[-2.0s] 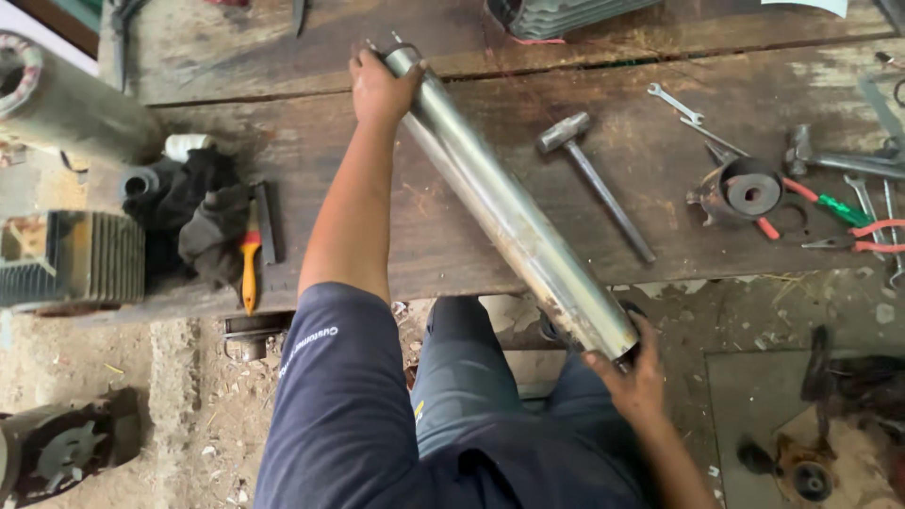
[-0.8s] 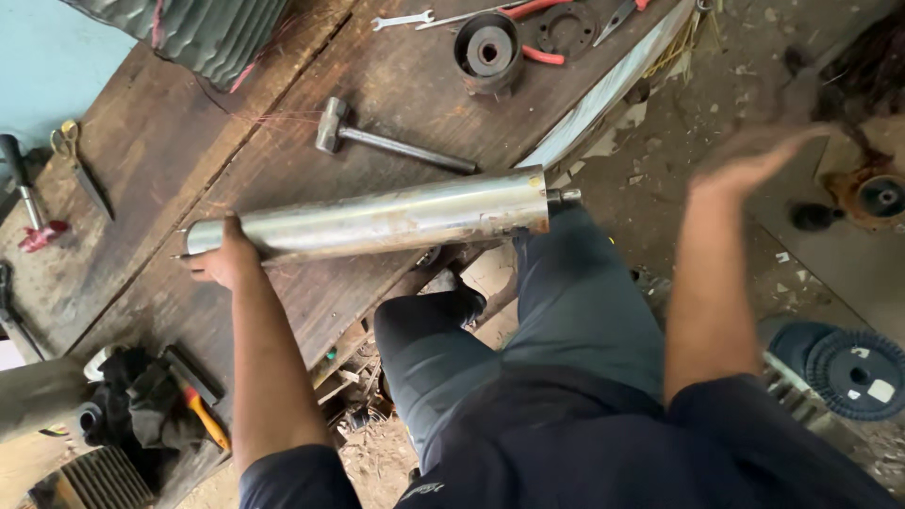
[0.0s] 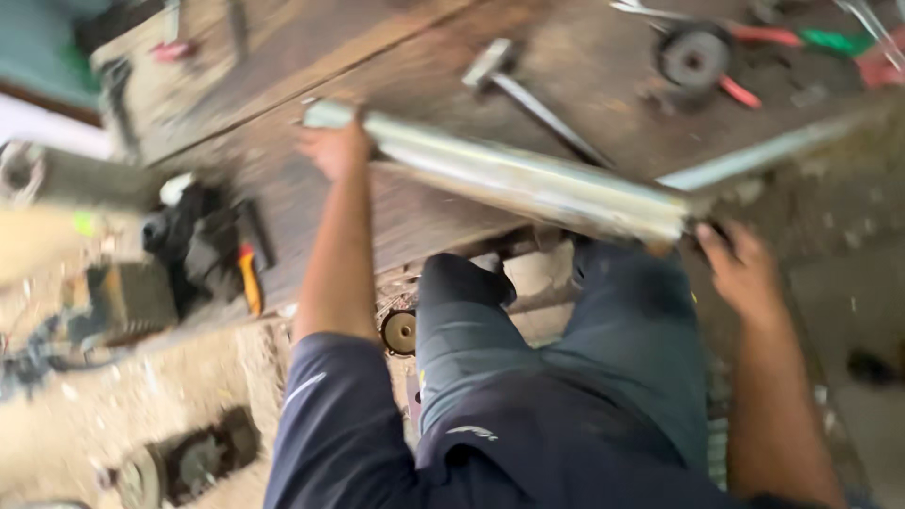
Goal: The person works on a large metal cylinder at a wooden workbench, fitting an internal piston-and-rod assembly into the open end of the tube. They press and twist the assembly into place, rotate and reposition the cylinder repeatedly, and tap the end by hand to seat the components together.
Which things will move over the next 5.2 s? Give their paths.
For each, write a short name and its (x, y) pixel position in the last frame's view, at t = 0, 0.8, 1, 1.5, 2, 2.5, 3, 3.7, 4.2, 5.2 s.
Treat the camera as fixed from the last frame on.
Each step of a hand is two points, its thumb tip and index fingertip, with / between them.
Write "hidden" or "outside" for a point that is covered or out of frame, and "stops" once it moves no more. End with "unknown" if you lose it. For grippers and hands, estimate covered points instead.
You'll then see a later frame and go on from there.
large steel cylinder with inner shaft: (502, 177) (520, 162) (520, 160) (521, 160) (493, 171) (475, 180) (471, 178) (494, 182) (517, 177) (477, 178)
left hand: (362, 105)/(285, 127) (344, 100)/(322, 119) (343, 98)/(322, 122) (345, 100)/(322, 119) (333, 102)/(320, 118) (320, 108)/(322, 112) (306, 107)/(290, 117) (329, 105)/(310, 129) (337, 104)/(317, 129) (493, 163)/(483, 149)
right hand: (708, 232)/(711, 225) (750, 215)/(744, 216) (752, 212)/(751, 218) (753, 222)/(750, 228) (647, 258)/(686, 185) (784, 239)/(766, 225) (762, 219)/(764, 164) (685, 245)/(691, 224) (740, 229)/(743, 229) (699, 228)/(687, 181)

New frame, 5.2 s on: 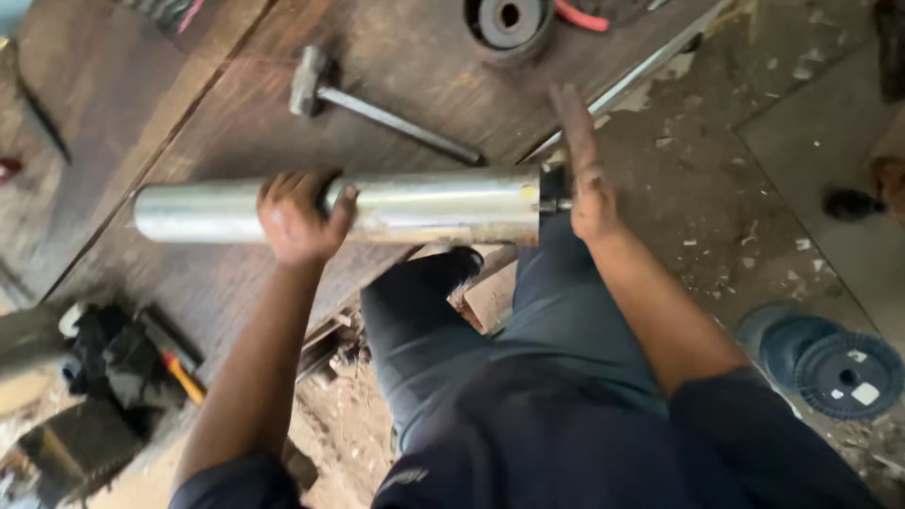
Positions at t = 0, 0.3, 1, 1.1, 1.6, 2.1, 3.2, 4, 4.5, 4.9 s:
large steel cylinder with inner shaft: (342, 209) (363, 197) (367, 176) (365, 173) (366, 171) (339, 203) (332, 191) (342, 175) (343, 201) (329, 236)
left hand: (355, 185)/(340, 171) (359, 174)/(332, 160) (181, 175)/(179, 191) (181, 175)/(186, 190) (174, 171)/(182, 184) (548, 256)/(546, 152) (183, 197)/(155, 224) (177, 186)/(182, 193) (255, 209)/(179, 219) (479, 263)/(465, 175)
right hand: (595, 173)/(574, 117) (602, 124)/(582, 83) (573, 152)/(593, 114) (581, 150)/(598, 114) (570, 146)/(594, 109) (654, 130)/(632, 103) (494, 186)/(513, 142) (552, 151)/(573, 110) (663, 142)/(650, 132) (815, 161)/(787, 67)

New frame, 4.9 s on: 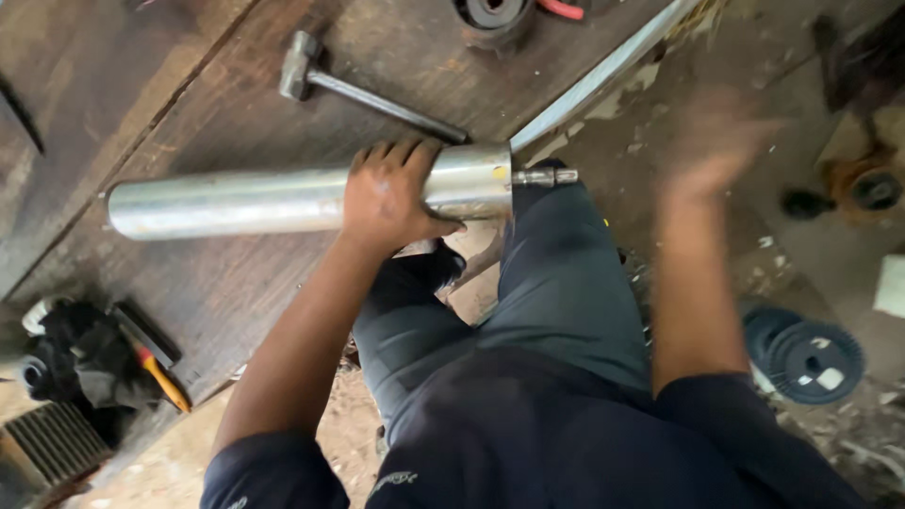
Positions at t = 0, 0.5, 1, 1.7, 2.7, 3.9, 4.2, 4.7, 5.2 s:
large steel cylinder with inner shaft: (314, 198) (310, 199) (321, 165) (331, 159) (316, 189) (301, 161) (306, 157) (286, 188) (325, 177)
left hand: (455, 227)/(441, 142) (453, 216)/(414, 128) (145, 183)/(138, 195) (153, 170)/(162, 190) (467, 215)/(442, 133) (136, 175)/(136, 191) (148, 172)/(154, 189) (378, 186)/(301, 111) (454, 220)/(426, 139)
right hand: (738, 121)/(713, 47) (516, 163)/(511, 87) (508, 136)/(522, 99) (509, 126)/(522, 89) (508, 175)/(484, 104) (487, 140)/(507, 92) (480, 140)/(497, 93) (617, 113)/(607, 52) (527, 203)/(487, 120)

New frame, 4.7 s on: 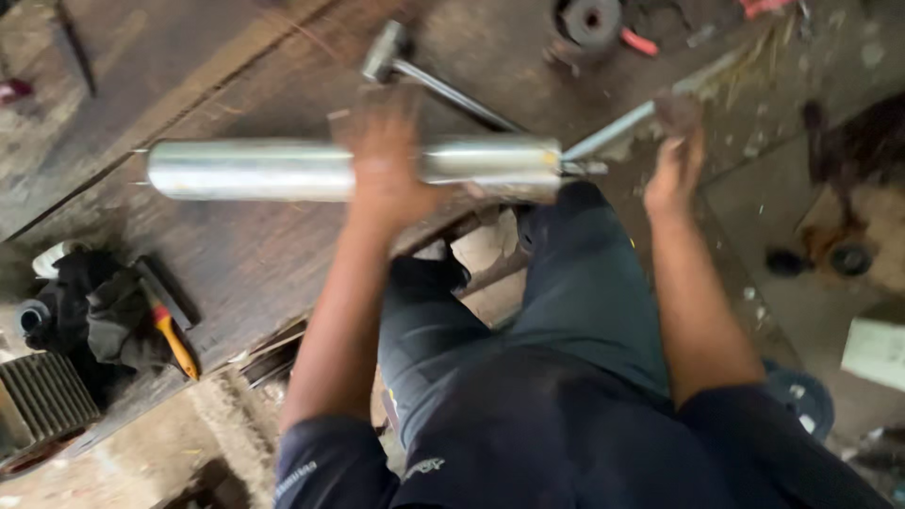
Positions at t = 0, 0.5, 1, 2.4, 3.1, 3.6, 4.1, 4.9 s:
large steel cylinder with inner shaft: (356, 168) (415, 159) (367, 175) (383, 161) (354, 191) (385, 204) (362, 209) (345, 194)
left hand: (438, 180)/(386, 101) (508, 219)/(497, 142) (473, 200)/(433, 130) (183, 162)/(198, 180) (507, 226)/(503, 147) (497, 263)/(502, 190) (487, 254)/(485, 177) (162, 192)/(168, 190)
right hand: (669, 145)/(661, 94) (589, 208)/(556, 134) (533, 188)/(542, 124) (554, 164)/(574, 117) (533, 194)/(542, 171) (693, 209)/(693, 158) (528, 221)/(516, 149) (503, 236)/(493, 148)

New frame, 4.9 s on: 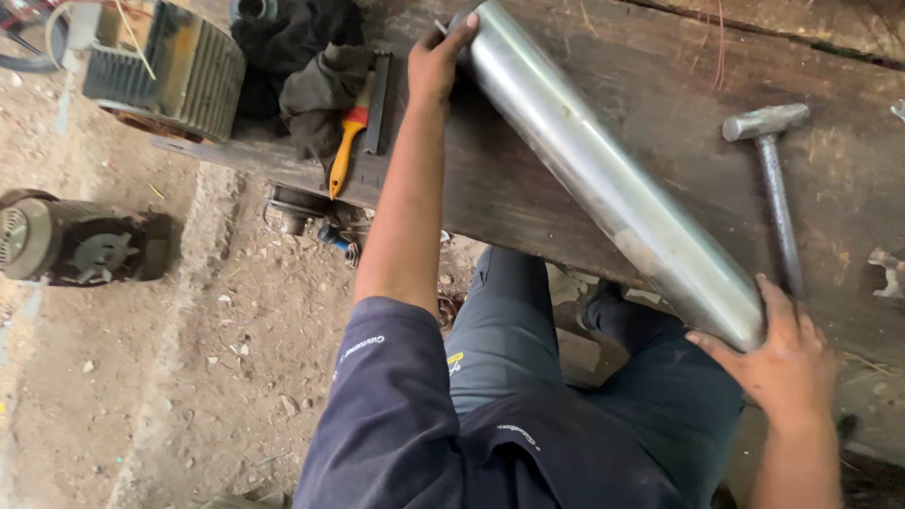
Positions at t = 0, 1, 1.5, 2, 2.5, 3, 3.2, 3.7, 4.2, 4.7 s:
large steel cylinder with inner shaft: (611, 184) (629, 177) (590, 169) (641, 201) (736, 252) (661, 203) (629, 194) (624, 178) (627, 176) (624, 169)
left hand: (475, 22)/(459, 18) (484, 7)/(477, 24) outside (665, 327)/(730, 264) (685, 343)/(746, 286) (680, 318)/(746, 249) (551, 118)/(499, 59) (490, 8)/(464, 3) (485, 1)/(465, 8) outside/(469, 12)
right hand: (691, 340)/(765, 277) (719, 333)/(774, 269) (673, 311)/(727, 255) (856, 445)/(856, 379) (788, 413)/(845, 345) (715, 345)/(782, 296) (687, 344)/(771, 303) (710, 342)/(792, 283) (716, 343)/(795, 281) (712, 334)/(787, 273)

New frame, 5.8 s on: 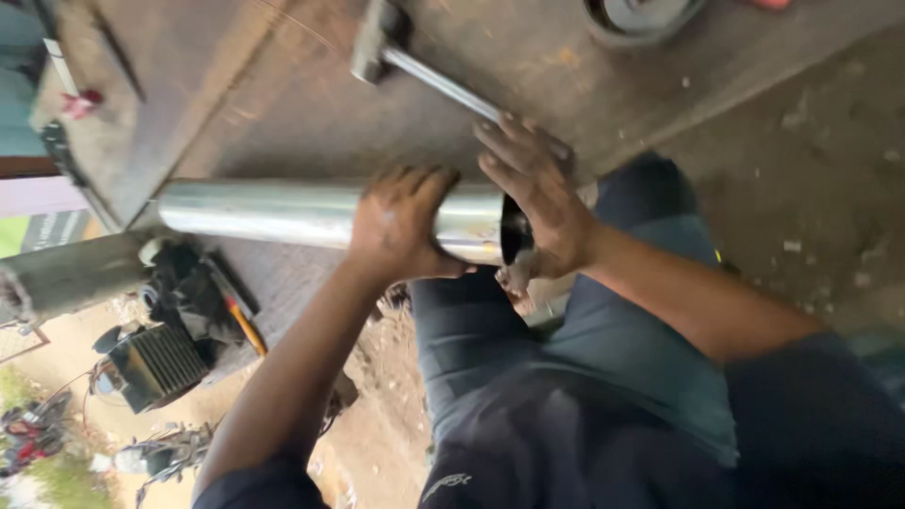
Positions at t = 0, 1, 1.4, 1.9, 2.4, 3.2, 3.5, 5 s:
large steel cylinder with inner shaft: (337, 215) (353, 182) (383, 189) (376, 186) (381, 180) (344, 216) (352, 238) (343, 185)
left hand: (466, 270)/(458, 175) (205, 182)/(224, 181) (228, 173)/(220, 192) (213, 151)/(214, 168) (214, 146)/(223, 164) (564, 241)/(536, 120) (546, 281)/(537, 188) (203, 173)/(197, 174)
right hand: (519, 281)/(499, 169) (538, 228)/(492, 133) (573, 246)/(540, 138) (546, 243)/(513, 136) (547, 242)/(515, 132) (594, 220)/(610, 144) (827, 264)/(826, 144) (506, 234)/(472, 140)

